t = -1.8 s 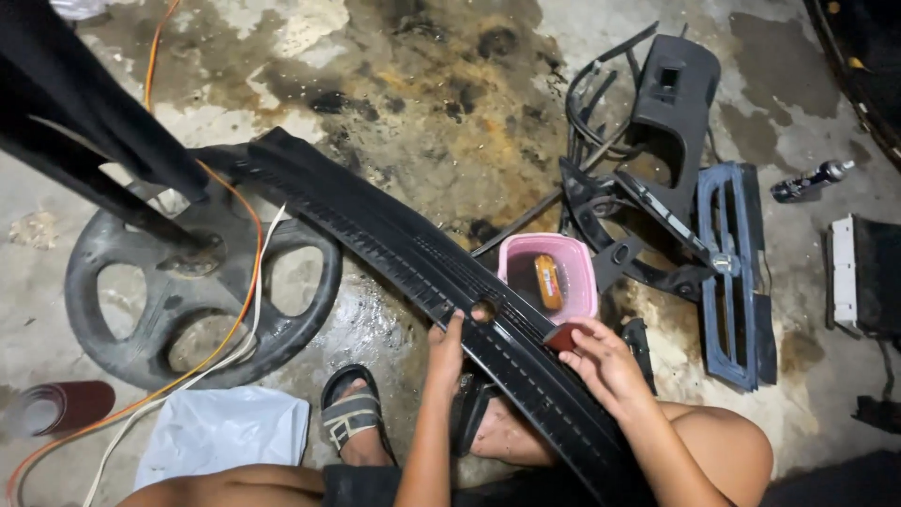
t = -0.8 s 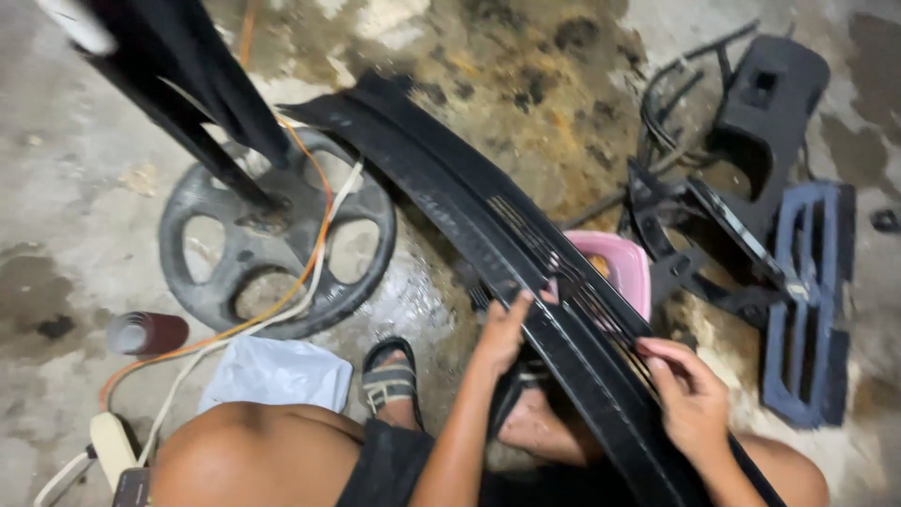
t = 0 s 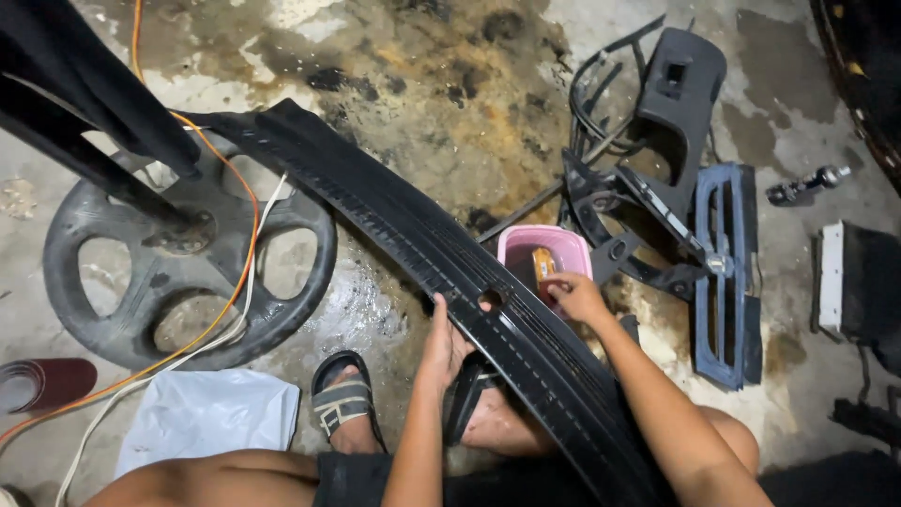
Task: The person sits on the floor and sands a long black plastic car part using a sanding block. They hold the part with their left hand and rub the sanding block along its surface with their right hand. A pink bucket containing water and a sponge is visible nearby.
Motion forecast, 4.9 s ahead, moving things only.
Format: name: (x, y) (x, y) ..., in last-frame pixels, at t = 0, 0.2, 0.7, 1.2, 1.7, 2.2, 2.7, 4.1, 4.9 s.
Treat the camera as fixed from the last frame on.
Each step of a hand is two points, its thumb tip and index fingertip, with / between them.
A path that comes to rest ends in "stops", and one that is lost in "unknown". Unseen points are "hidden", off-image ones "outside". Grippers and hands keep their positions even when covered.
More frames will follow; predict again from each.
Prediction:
small reddish-brown sanding pad: (553, 292) (551, 286) (545, 274) (503, 313) (506, 315) (505, 314) (504, 316) hidden hidden
left hand: (437, 291)/(478, 292) (446, 289)/(474, 292) (457, 297)/(465, 295) (458, 297)/(417, 288) (490, 308)/(486, 301) (489, 312)/(498, 301) (493, 312)/(495, 288) (471, 302)/(462, 296) (465, 305)/(461, 298)
right hand: (548, 290)/(542, 281) (534, 292)/(525, 286) (545, 268)/(541, 256) (503, 309)/(502, 295) (506, 310)/(506, 293) (507, 311)/(507, 293) (507, 309)/(506, 296) (505, 342)/(482, 338) (493, 349)/(472, 346)

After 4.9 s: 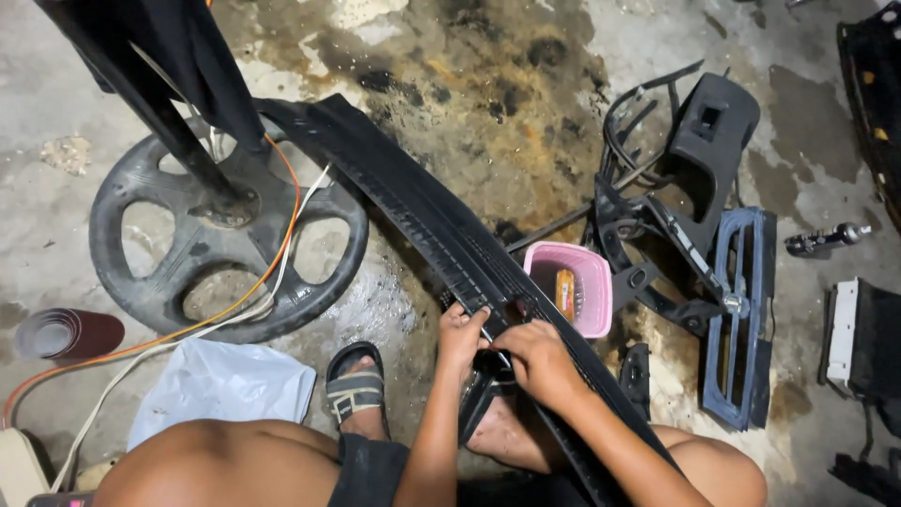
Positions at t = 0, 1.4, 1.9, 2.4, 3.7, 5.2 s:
right hand: (513, 355)/(493, 349) (521, 337)/(506, 342) (546, 307)/(534, 301) (580, 306)/(583, 295) (513, 341)/(489, 331) (542, 316)/(531, 308)

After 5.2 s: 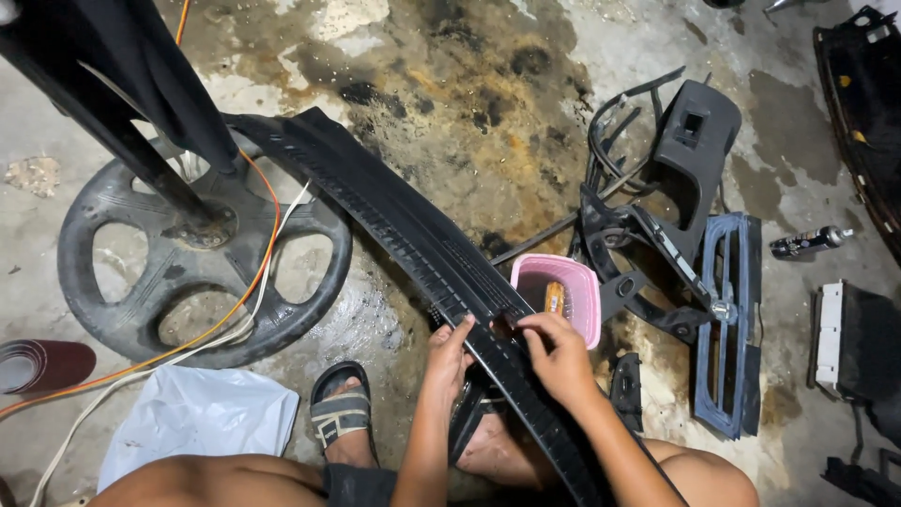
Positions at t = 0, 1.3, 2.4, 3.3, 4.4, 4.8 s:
right hand: (529, 332)/(517, 325) (502, 360)/(477, 354) (504, 355)/(482, 350) (497, 368)/(469, 359) (499, 354)/(478, 350) (508, 346)/(486, 346)

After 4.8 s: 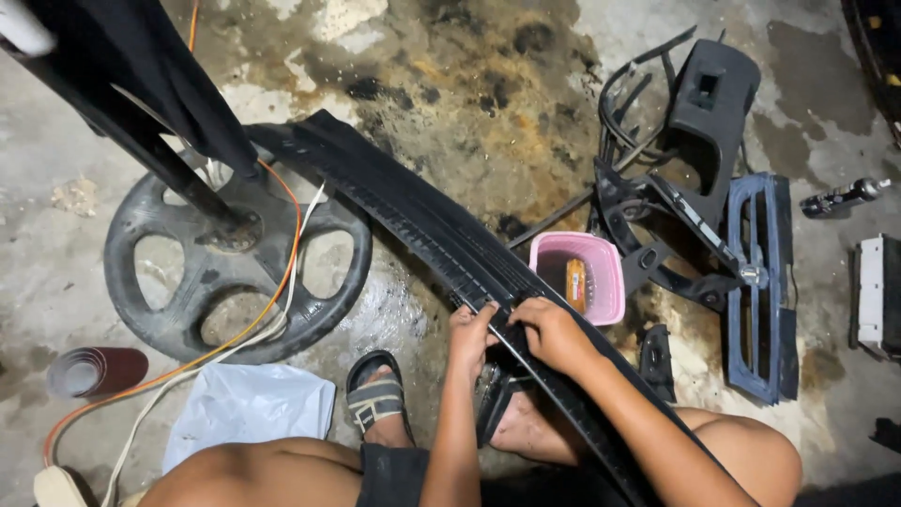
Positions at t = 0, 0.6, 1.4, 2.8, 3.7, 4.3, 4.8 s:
small reddish-brown sanding pad: hidden hidden (591, 288) (560, 284) hidden hidden (548, 309)
left hand: (495, 303)/(496, 303) (495, 304)/(494, 303) (495, 302)/(493, 301) (497, 301)/(492, 295) (464, 289)/(490, 293) (468, 292)/(489, 293) (472, 290)/(497, 290)
right hand: (530, 323)/(509, 324) (510, 335)/(501, 341) (594, 286)/(596, 270) (561, 281)/(549, 275) (518, 323)/(495, 318) (510, 324)/(492, 320) (553, 309)/(550, 291)

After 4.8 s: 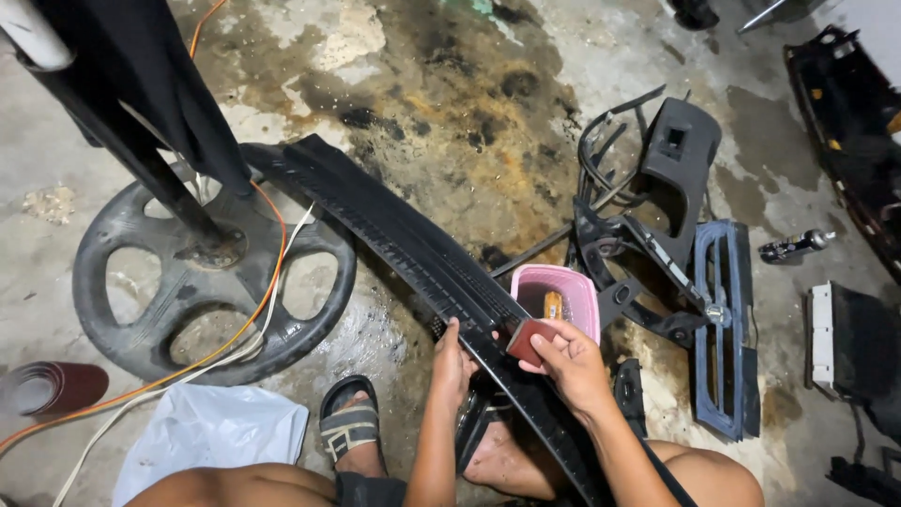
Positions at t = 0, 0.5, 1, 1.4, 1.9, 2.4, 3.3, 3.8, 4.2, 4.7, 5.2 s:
left hand: (455, 318)/(480, 320) (464, 314)/(430, 301) (525, 335)/(525, 331) (529, 340)/(526, 335) (524, 345)/(522, 321) (524, 343)/(526, 330) (458, 320)/(456, 317) (458, 326)/(458, 322) (463, 325)/(459, 319) (460, 328)/(455, 322) (454, 325)/(450, 318)
right hand: (534, 340)/(532, 323) (524, 338)/(525, 323) (531, 341)/(534, 327) (537, 348)/(537, 336) (534, 349)/(539, 335) (534, 349)/(537, 335) (509, 345)/(492, 337) (496, 352)/(473, 350) stops

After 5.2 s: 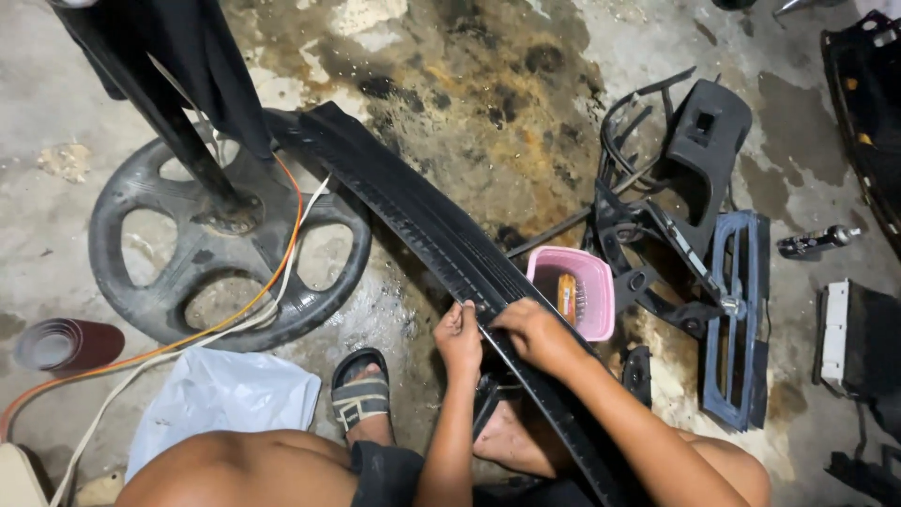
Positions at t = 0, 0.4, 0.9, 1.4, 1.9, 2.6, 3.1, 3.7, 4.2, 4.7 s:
small reddish-brown sanding pad: hidden hidden (531, 308) (494, 326) hidden hidden hidden hidden hidden (575, 319)
right hand: (511, 332)/(493, 330) (517, 325)/(499, 324) (529, 303)/(521, 291) (504, 334)/(491, 330) (502, 337)/(482, 330) (505, 337)/(489, 329) (502, 327)/(492, 320) (497, 325)/(488, 319) (501, 325)/(493, 318) (583, 311)/(581, 303)

